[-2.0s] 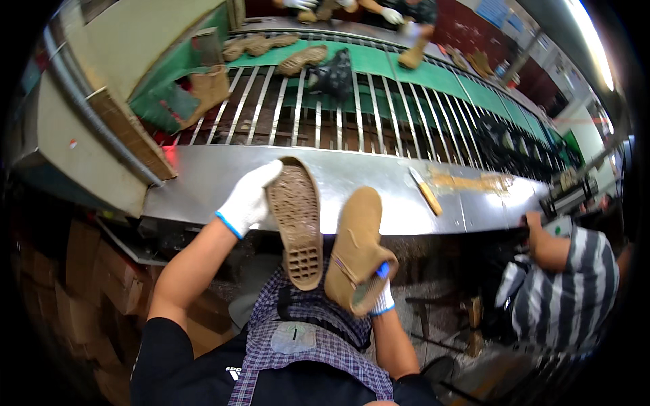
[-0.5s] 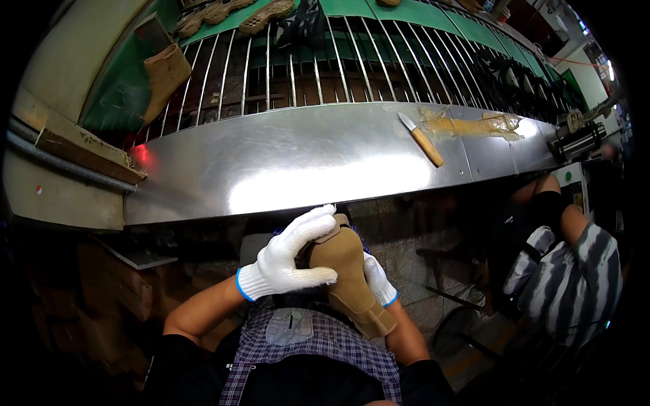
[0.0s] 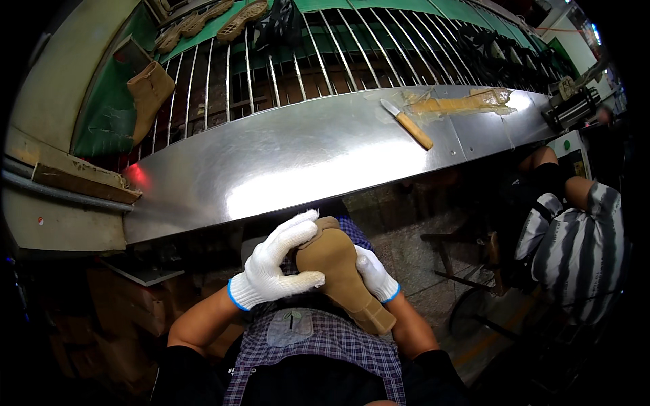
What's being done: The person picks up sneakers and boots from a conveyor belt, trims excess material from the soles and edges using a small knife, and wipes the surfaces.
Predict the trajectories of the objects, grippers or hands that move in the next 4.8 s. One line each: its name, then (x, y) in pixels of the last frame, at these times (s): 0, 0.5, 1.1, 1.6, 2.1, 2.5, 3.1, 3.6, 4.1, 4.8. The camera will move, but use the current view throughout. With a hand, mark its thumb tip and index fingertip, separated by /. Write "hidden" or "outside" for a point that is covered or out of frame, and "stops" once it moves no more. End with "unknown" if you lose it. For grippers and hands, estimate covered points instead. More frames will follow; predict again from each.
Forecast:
tan suede ankle boot: (340, 276) (345, 274) (301, 273) (311, 282) (315, 298) (316, 298) (314, 285) (318, 281) (284, 264) (286, 261)
tan rubber boot sole: (317, 229) (321, 224) (277, 248) (286, 247) (290, 252) (312, 243) (306, 232) (314, 197) (317, 231) (322, 244)
left hand: (320, 282)/(313, 225) (328, 268)/(315, 207) (286, 237)/(293, 182) (294, 266)/(278, 227) (301, 228)/(320, 198) (303, 261)/(315, 215) (303, 309)/(260, 236) (309, 282)/(270, 211) (278, 233)/(284, 185) (283, 221)/(287, 182)
right hand: (359, 257)/(331, 243) (362, 257)/(338, 239) (336, 229)/(327, 222) (312, 251)/(318, 189) (329, 271)/(327, 205) (338, 257)/(338, 204) (345, 218)/(319, 189) (313, 205)/(293, 200) (311, 251)/(309, 197) (307, 202)/(309, 189)

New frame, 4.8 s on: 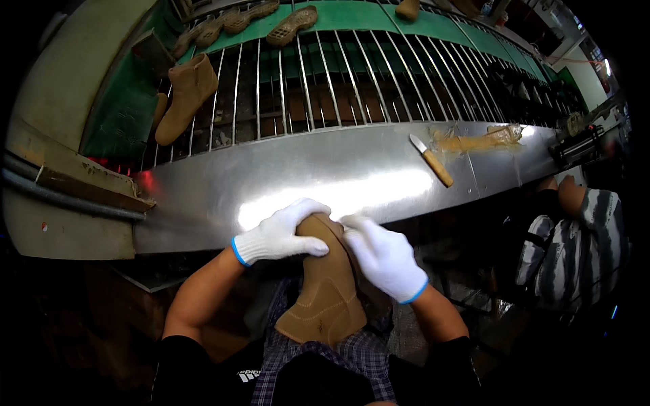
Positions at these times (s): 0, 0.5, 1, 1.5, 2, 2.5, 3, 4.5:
tan suede ankle boot: (325, 287) (323, 297) (324, 297) (324, 292) (325, 304) (307, 238) (316, 214) (404, 174)
tan rubber boot sole: (361, 272) (357, 261) (350, 250) (352, 253) (335, 235) (338, 177) (378, 191) (424, 156)
left hand: (324, 250)/(326, 209) (343, 212)/(339, 223) (347, 207)/(334, 224) (317, 193)/(322, 197) (313, 205)/(317, 184) (256, 233)/(284, 222) (313, 259)/(302, 176) (383, 190)/(351, 168)
right hand: (352, 233)/(351, 220) (348, 276)/(364, 240) (352, 266)/(359, 245) (354, 288)/(365, 246) (323, 276)/(339, 209) (370, 274)/(384, 173) (378, 244)/(365, 140) (416, 165)/(416, 140)

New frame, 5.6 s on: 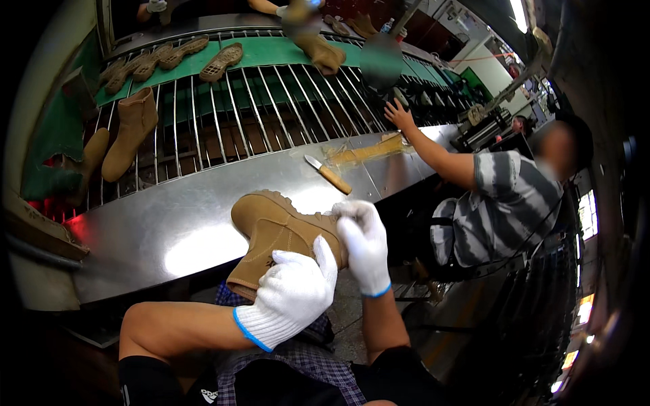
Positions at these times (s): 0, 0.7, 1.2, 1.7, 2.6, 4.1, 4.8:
tan suede ankle boot: (276, 242) (196, 235) (186, 237) (180, 227) (182, 225) (182, 228) (181, 233)
tan rubber boot sole: (297, 211) (180, 208) (177, 202) (171, 198) (179, 185) (178, 181) (188, 191)
small wooden-handled knife: (329, 176) (282, 155) (180, 222) (170, 247) (180, 223) (191, 181) (265, 193)
left hand: (303, 266)/(315, 236) (181, 261)/(170, 272) (189, 253)/(154, 216) (179, 245)/(147, 217) (177, 238)/(163, 205) (172, 229)/(160, 204) (205, 190)/(192, 152)
right hand: (344, 219)/(345, 206) (291, 168)/(289, 159) (199, 232)/(203, 214) (197, 260)/(199, 238) (187, 235)/(202, 221) (196, 197)/(207, 182) (258, 201)/(267, 187)

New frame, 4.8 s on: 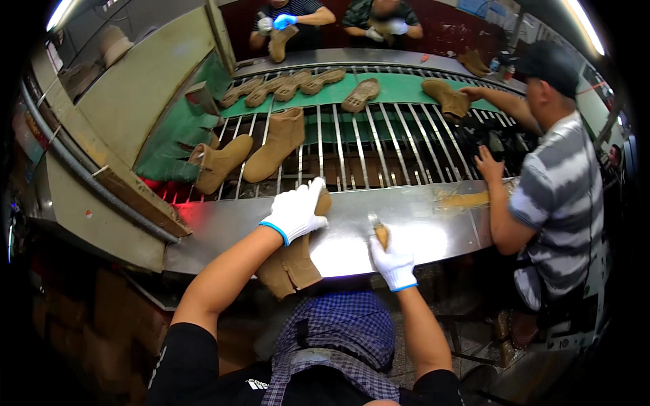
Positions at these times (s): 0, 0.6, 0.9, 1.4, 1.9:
tan suede ankle boot: (291, 254) (323, 249) (317, 251) (316, 249) (323, 252)
tan rubber boot sole: (307, 217) (314, 226) (316, 221) (322, 215) (328, 211)
small wooden-handled knife: (380, 231) (373, 220) (342, 245) (337, 236) (344, 238)
left hand: (324, 220)/(316, 183) (283, 260)/(271, 217) (299, 235)/(297, 209) (303, 225)/(308, 211) (314, 245)/(315, 217)
right hand: (372, 238)/(383, 226) (367, 229)/(374, 217) (349, 258)/(347, 231) (337, 245)/(335, 229) (341, 254)/(345, 233)

